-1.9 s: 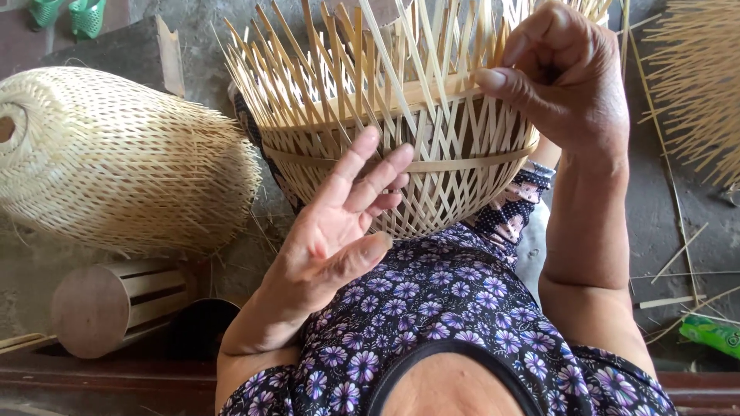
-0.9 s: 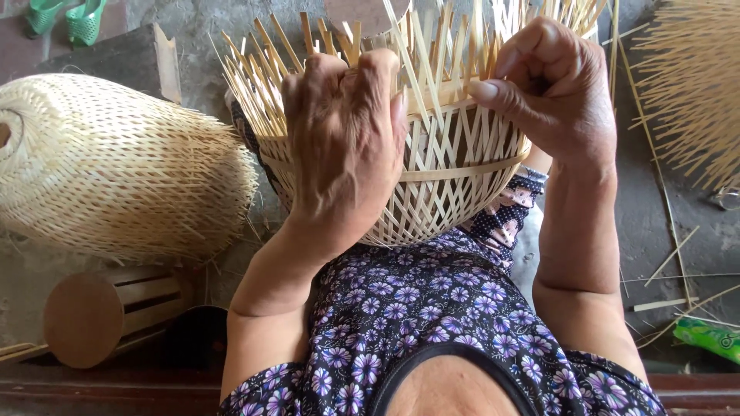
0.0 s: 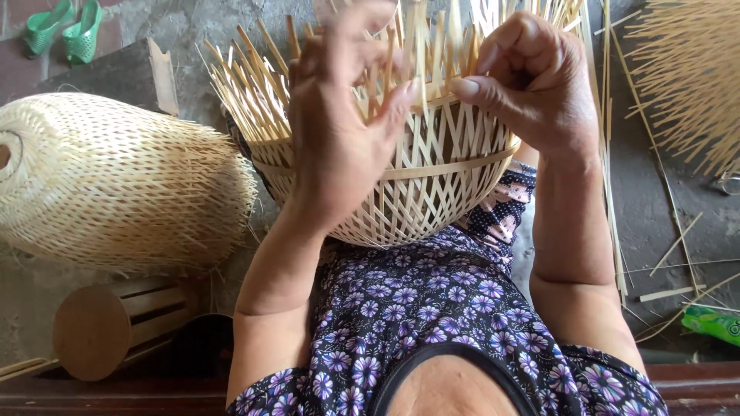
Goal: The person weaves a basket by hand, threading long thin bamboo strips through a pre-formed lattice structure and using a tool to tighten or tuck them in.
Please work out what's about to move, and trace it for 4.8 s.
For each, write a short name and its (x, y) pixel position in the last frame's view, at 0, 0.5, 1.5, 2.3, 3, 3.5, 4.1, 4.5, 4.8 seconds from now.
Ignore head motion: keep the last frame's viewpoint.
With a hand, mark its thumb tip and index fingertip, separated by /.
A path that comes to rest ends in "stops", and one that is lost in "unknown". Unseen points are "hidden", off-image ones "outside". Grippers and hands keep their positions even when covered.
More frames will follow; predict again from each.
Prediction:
half-woven bamboo basket: (399, 139) (404, 132) (413, 131) (393, 142) (410, 148) (393, 144) (389, 147) stops
long flat bamboo strip: (437, 92) (436, 87) (574, 79) (389, 150) (530, 137) (493, 114) (484, 116) (504, 119) (502, 121)
left hand: (413, 75)/(383, 29) (432, 123)/(412, 71) (433, 175)/(422, 103) (411, 51)/(393, 20) (365, 195)/(322, 141) (340, 175)/(298, 121) (350, 178)/(311, 133) stops
right hand: (463, 88)/(495, 88) (467, 74)/(494, 69) (529, 158)/(578, 26) (469, 191)/(525, 70) (535, 174)/(608, 47) (517, 148)/(590, 23) (446, 132)/(440, 80) (442, 143)/(454, 125) (440, 132)/(456, 117)

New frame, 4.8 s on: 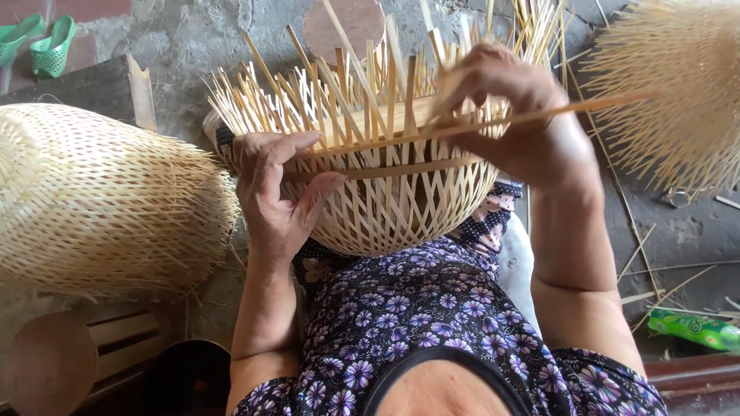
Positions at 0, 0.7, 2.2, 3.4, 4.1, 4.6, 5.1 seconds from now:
half-woven bamboo basket: (379, 150) (378, 149) (369, 154) (356, 159) (360, 161) (366, 157) (368, 158)
long flat bamboo strip: (486, 124) (500, 121) (502, 134) (486, 161) (453, 151) (484, 129) (503, 138)
left hand: (345, 178)/(311, 138) (346, 173)/(311, 133) (349, 176)/(318, 142) (351, 174)/(336, 146) (358, 157)/(346, 146) (376, 157)/(348, 124) (380, 160)/(348, 122)
right hand: (432, 133)/(446, 119) (405, 140)/(415, 120) (395, 137)/(403, 104) (356, 166)/(366, 129) (358, 164)/(367, 143) (379, 158)/(386, 119) (395, 161)/(398, 131)

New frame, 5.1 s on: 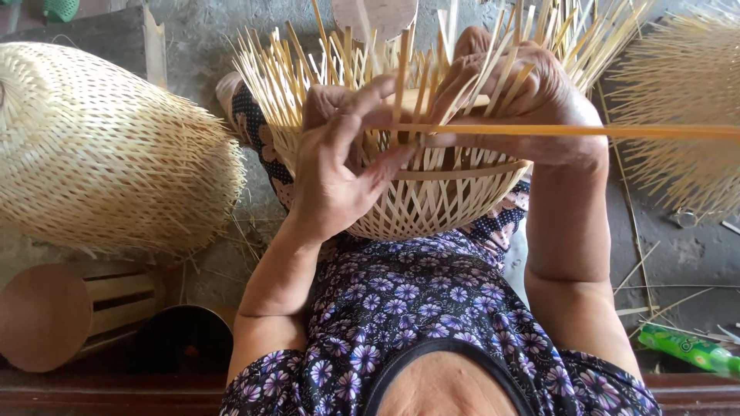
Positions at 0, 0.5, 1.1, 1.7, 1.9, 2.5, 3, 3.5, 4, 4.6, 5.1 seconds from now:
long flat bamboo strip: (561, 131) (560, 148) (569, 110) (564, 176) (564, 200) (542, 223) (564, 112) (585, 107) (581, 152) (584, 123) (582, 119)
left hand: (420, 141)/(394, 96) (417, 135)/(414, 112) (429, 128)/(400, 81) (435, 142)/(409, 92) (429, 146)/(408, 119) (433, 137)/(404, 125) (443, 132)/(403, 66) (448, 129)/(427, 97) (438, 127)/(435, 90) (441, 127)/(433, 81) (443, 127)/(416, 66)
right hand: (441, 142)/(450, 111) (432, 117)/(456, 97) (438, 130)/(446, 108) (451, 103)/(471, 95) (431, 151)/(430, 95) (440, 121)/(451, 106) (442, 135)/(460, 116) (453, 125)/(475, 102) (452, 119)/(473, 44) (480, 166)/(490, 134) (454, 104)/(465, 81)

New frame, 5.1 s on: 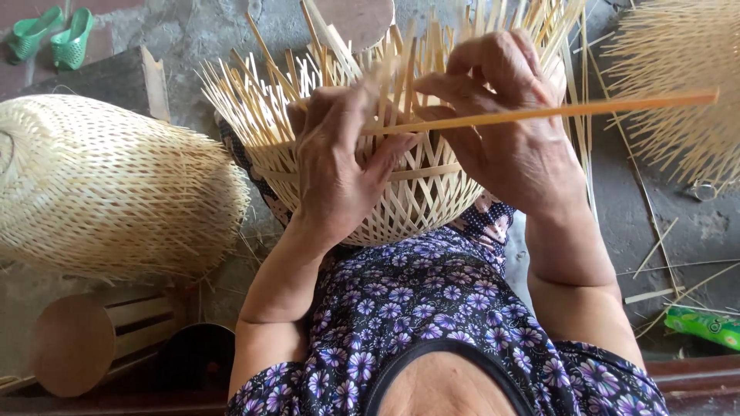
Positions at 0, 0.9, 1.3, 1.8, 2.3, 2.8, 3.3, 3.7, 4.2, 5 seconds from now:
half-woven bamboo basket: (387, 141) (382, 146) (384, 144) (382, 152) (384, 145) (353, 163) (328, 188) (375, 160) (373, 155) (370, 154)
long flat bamboo strip: (543, 112) (543, 126) (551, 128) (539, 143) (538, 111) (438, 150) (373, 127) (457, 164) (492, 203) (506, 145)
left hand: (416, 133)/(378, 80) (401, 140)/(385, 98) (405, 141)/(394, 101) (391, 139)/(376, 123) (397, 138)/(373, 113) (322, 170)/(325, 162) (293, 181)/(232, 153) (363, 157)/(340, 145) (375, 157)/(364, 152) (371, 145)/(346, 129)
right hand: (418, 111)/(422, 89) (414, 85)/(433, 73) (418, 98)/(430, 72) (390, 127)/(402, 98) (397, 118)/(404, 96) (324, 114)/(292, 63) (293, 154)/(267, 83) (377, 139)/(395, 123) (370, 141)/(378, 111) (368, 123)/(377, 109)

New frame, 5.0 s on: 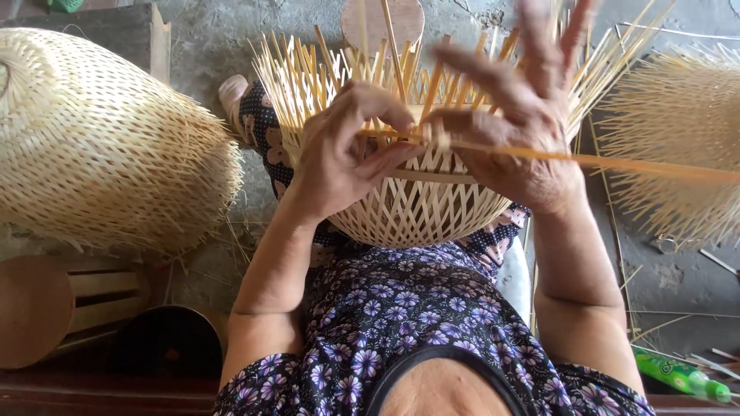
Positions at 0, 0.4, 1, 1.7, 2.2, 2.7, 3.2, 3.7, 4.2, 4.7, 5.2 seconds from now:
long flat bamboo strip: (561, 158) (540, 170) (505, 108) (503, 116) (490, 111) (470, 123) (452, 119) (460, 118) (457, 120) (453, 124) (451, 124)
left hand: (423, 139)/(406, 119) (407, 149)/(389, 137) (394, 131)/(384, 126) (401, 125)/(386, 120) (394, 114)/(383, 113) (421, 120)/(399, 116) (429, 107)/(399, 116) (460, 110)/(420, 93) (451, 93)/(429, 82) (441, 242)/(426, 178) (423, 229)/(389, 177)
right hand: (426, 117)/(438, 105) (420, 135)/(427, 99) (411, 146)/(419, 134) (547, 123)/(584, 82) (488, 104)/(507, 115) (484, 116)/(503, 122) (472, 116)/(492, 122) (470, 117)/(489, 128) (472, 114)/(489, 119) (475, 114)/(491, 124) (478, 116)/(495, 126)

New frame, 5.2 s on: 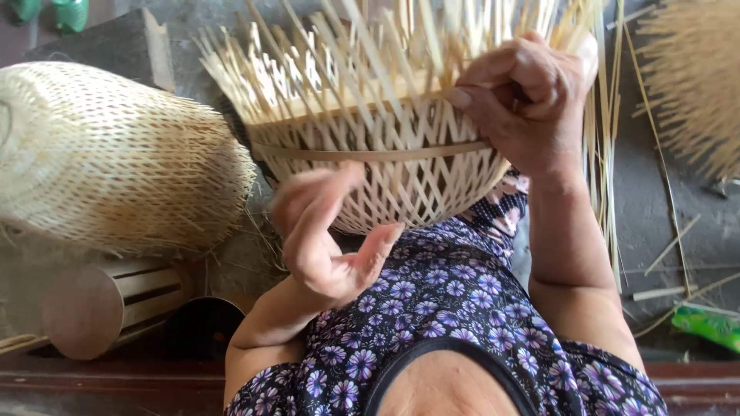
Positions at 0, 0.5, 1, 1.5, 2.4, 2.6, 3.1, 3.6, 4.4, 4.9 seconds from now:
half-woven bamboo basket: (384, 127) (383, 130) (394, 136) (388, 133) (394, 128) (392, 134) (392, 134) (391, 136) (393, 136) (397, 140)
long flat bamboo strip: (422, 97) (433, 96) (445, 101) (441, 95) (447, 93) (443, 98) (439, 101) (438, 100) (438, 104) (438, 106)
left hand: (396, 222)/(338, 176) (404, 155)/(332, 94) (295, 124)/(265, 102) (329, 110)/(312, 118) (349, 95)/(326, 72) (345, 104)/(332, 102) (368, 98)/(353, 101) (389, 85)/(371, 86) (410, 93)/(397, 106) (422, 71)/(397, 38)
right hand: (452, 82)/(473, 92) (460, 88)/(489, 92) (479, 91)/(507, 98) (483, 86)/(511, 89) (482, 87)/(507, 95) (478, 90)/(503, 98) (472, 95)/(497, 103) (471, 95)/(494, 100) (463, 100)/(485, 103) (458, 102)/(480, 107)

